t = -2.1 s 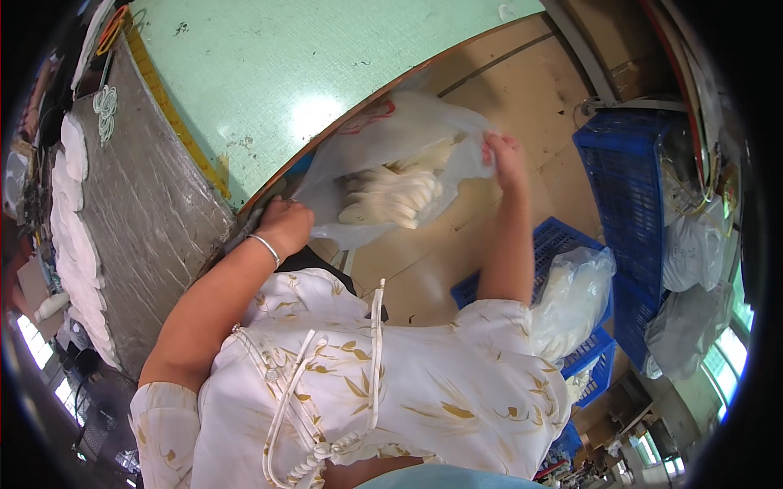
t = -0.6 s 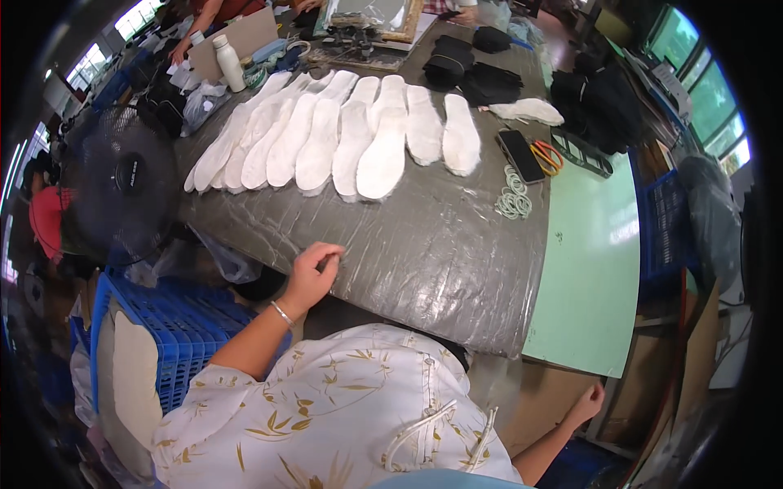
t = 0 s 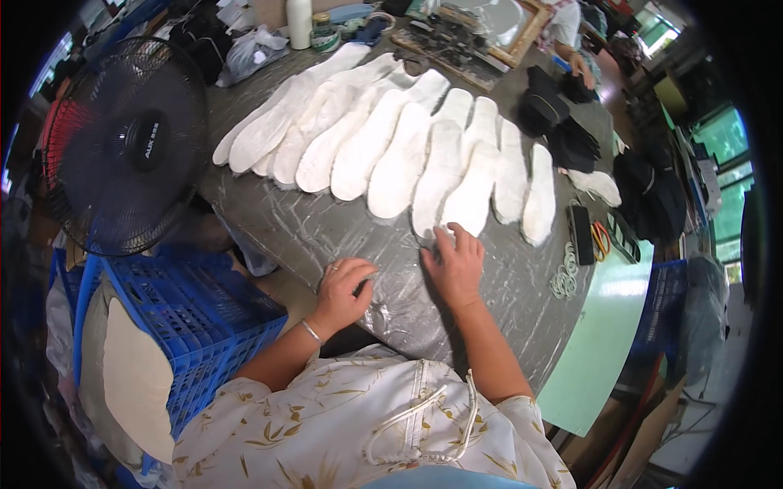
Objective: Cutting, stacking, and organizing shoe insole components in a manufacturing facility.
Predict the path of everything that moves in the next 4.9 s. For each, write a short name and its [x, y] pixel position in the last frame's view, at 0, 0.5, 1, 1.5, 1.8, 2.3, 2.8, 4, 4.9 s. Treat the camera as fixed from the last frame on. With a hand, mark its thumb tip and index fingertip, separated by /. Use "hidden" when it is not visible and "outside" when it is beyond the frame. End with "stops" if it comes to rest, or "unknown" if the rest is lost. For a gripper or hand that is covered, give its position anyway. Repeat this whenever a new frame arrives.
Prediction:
left hand: [367, 283]/[373, 271] [354, 223]/[338, 197] [316, 200]/[289, 182] [324, 198]/[298, 173] [256, 178]/[239, 181] [257, 173]/[244, 170] [271, 175]/[269, 163] [317, 111]/[316, 95] [415, 115]/[407, 109]

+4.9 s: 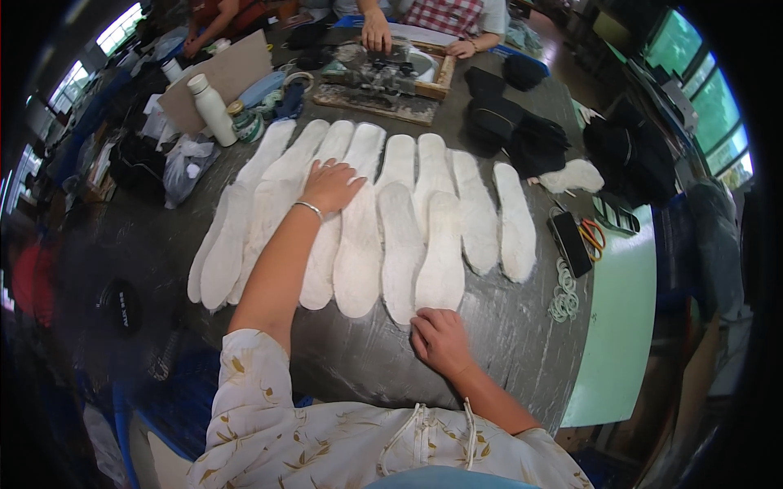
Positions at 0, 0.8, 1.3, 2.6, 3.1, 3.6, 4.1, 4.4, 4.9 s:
white fleece insole: [442, 254] [442, 254] [442, 254] [439, 267] [461, 241] [450, 266] [447, 293] [438, 298] [438, 298]
left hand: [361, 184]/[353, 177] [359, 184]/[349, 169] [357, 197]/[345, 161] [398, 334]/[403, 321] [397, 327]/[400, 318] [388, 331]/[386, 316] [368, 389]/[358, 370] [335, 433]/[319, 425] [304, 434]/[292, 427]
right hand: [416, 333]/[415, 322] [414, 333]/[413, 323] [415, 331]/[415, 322] [431, 337]/[437, 330] [490, 277]/[492, 274] [452, 336]/[455, 327] [460, 346]/[460, 334] [456, 365]/[448, 360] [444, 374]/[443, 370]

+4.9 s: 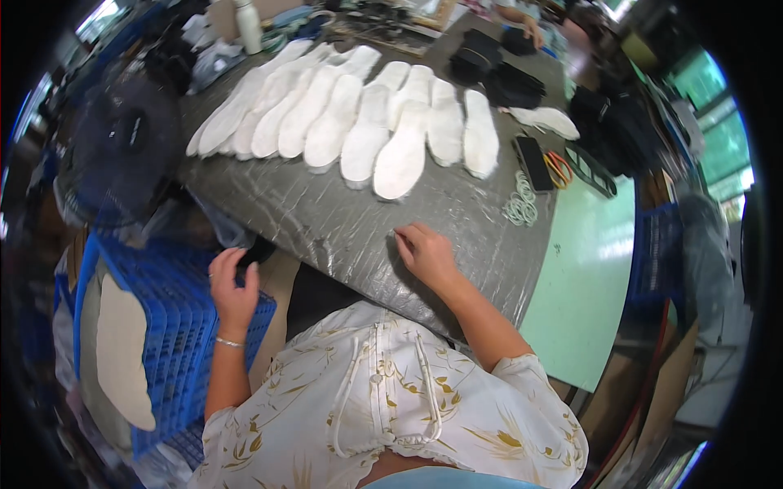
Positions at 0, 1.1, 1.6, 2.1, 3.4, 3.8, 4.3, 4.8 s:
white fleece insole: [403, 153] [421, 78] [435, 59] [443, 53] [444, 122] [441, 119] [452, 110] [475, 99]
left hand: [249, 268]/[241, 253] [411, 150]/[414, 133] [416, 145]/[413, 139] [414, 141]/[413, 138] [415, 141]/[417, 134] [413, 138]/[414, 131] [413, 144]/[417, 134] [412, 137]/[413, 130]
right hand: [398, 238]/[398, 234] [439, 57]/[442, 57] [455, 28]/[459, 31] outside [474, 112]/[478, 110] [469, 110]/[470, 103] [482, 94]/[484, 95] [507, 96]/[508, 100]

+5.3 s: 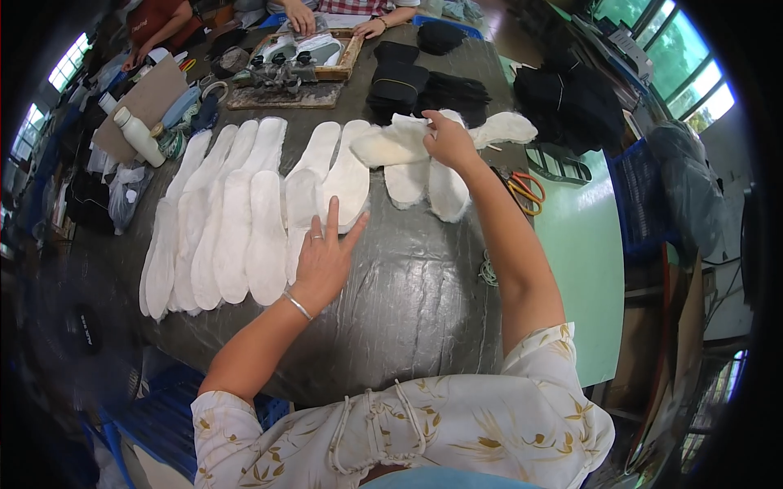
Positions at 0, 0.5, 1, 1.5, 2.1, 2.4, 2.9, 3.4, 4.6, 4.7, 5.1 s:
white fleece insole: [391, 143] [412, 125] [411, 128] [409, 131] [409, 128] [408, 130] [410, 127] [403, 124] [370, 152] [352, 152] [365, 137]
white fleece insole: [406, 181] [406, 181] [406, 181] [406, 181] [406, 181] [406, 181] [406, 181] [406, 181] [423, 150] [422, 143] [417, 157]
white fleece insole: [448, 186] [448, 186] [446, 168] [450, 156] [456, 159] [456, 160] [459, 154] [458, 140] [462, 151] [455, 149] [454, 138]
left hand: [343, 247]/[358, 209] [410, 146]/[415, 133] [400, 149]/[403, 144] [392, 141]/[395, 134] [388, 136]/[389, 132] [387, 141]/[389, 136] [390, 139]/[393, 132] [388, 138]/[390, 132] [324, 181]/[327, 176] [316, 172]/[318, 167] [341, 123]/[343, 116]
right hand: [429, 137]/[425, 114] [437, 140]/[442, 106] [446, 129]/[452, 121] [452, 120]/[468, 115] [464, 127]/[470, 127] [463, 113]/[464, 131] [470, 128]/[474, 118] [471, 118]/[476, 106] [447, 110]/[447, 114] [449, 113]/[448, 116] [435, 119]/[441, 112]

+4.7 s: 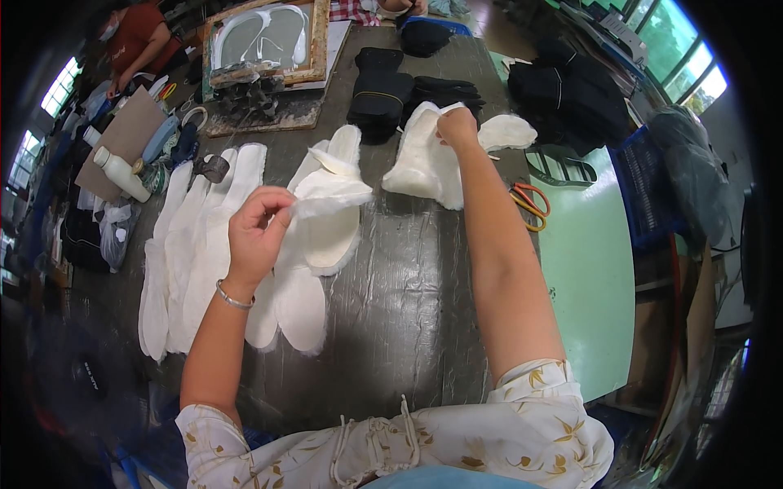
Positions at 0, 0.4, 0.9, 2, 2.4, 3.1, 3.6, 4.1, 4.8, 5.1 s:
white fleece insole: [330, 187] [344, 168] [350, 168] [338, 170] [342, 164] [342, 188] [341, 198] [338, 189] [349, 206] [352, 200]
white fleece insole: [414, 159] [408, 175] [408, 182] [466, 167] [469, 218] [496, 241] [420, 281] [397, 289] stops
white fleece insole: [448, 169] [445, 160] [439, 152] stops
left hand: [294, 213]/[294, 208] [316, 154]/[317, 146] [329, 155]/[329, 147] [304, 162]/[303, 154] [310, 159]/[308, 154] [312, 202]/[314, 194] [313, 204]/[317, 197] [312, 203]/[315, 196] [312, 232]/[322, 224] [312, 240]/[316, 236]
right hand: [440, 123]/[440, 126] [425, 131]/[432, 122] [421, 134]/[421, 120] [503, 105]/[504, 99] [540, 171]/[527, 149] [551, 196]/[554, 174] [551, 184]/[551, 167] [482, 252]/[479, 234] [333, 181]/[340, 174] [358, 159]/[363, 155]

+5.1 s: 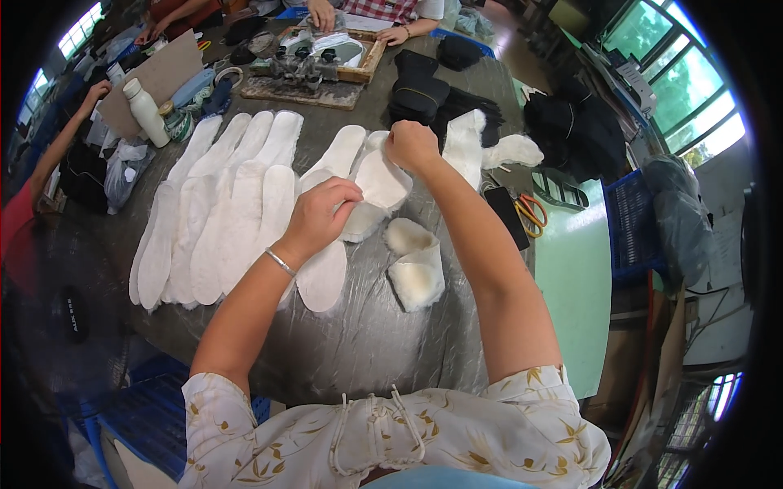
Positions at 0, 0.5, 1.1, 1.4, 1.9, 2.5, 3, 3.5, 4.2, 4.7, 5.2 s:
white fleece insole: [382, 178] [370, 194] [322, 155] [331, 250] [464, 330] [429, 377] [445, 377] stops
white fleece insole: [414, 263] [414, 263] [414, 263] [414, 263] [414, 263] [414, 263] [414, 263] [410, 268] [435, 289] [436, 297] [442, 288]
left hand: [350, 204]/[355, 200] [328, 229]/[334, 225] [260, 133]/[267, 112] [283, 228]/[294, 211] [450, 329]/[453, 309] [501, 375]/[513, 361] [392, 305]/[395, 287] [391, 231]/[398, 211] [375, 253]/[369, 232] [425, 309]/[428, 307] [449, 309]/[450, 307]
right hand: [392, 144]/[397, 142] [406, 143]/[404, 143] [482, 172]/[474, 164] [444, 274]/[438, 258] [501, 319]/[496, 302] [506, 360]/[490, 355] [474, 313]/[469, 300] [430, 279]/[432, 277] [453, 326]/[453, 319] [469, 325]/[472, 309] [462, 326]/[473, 315]

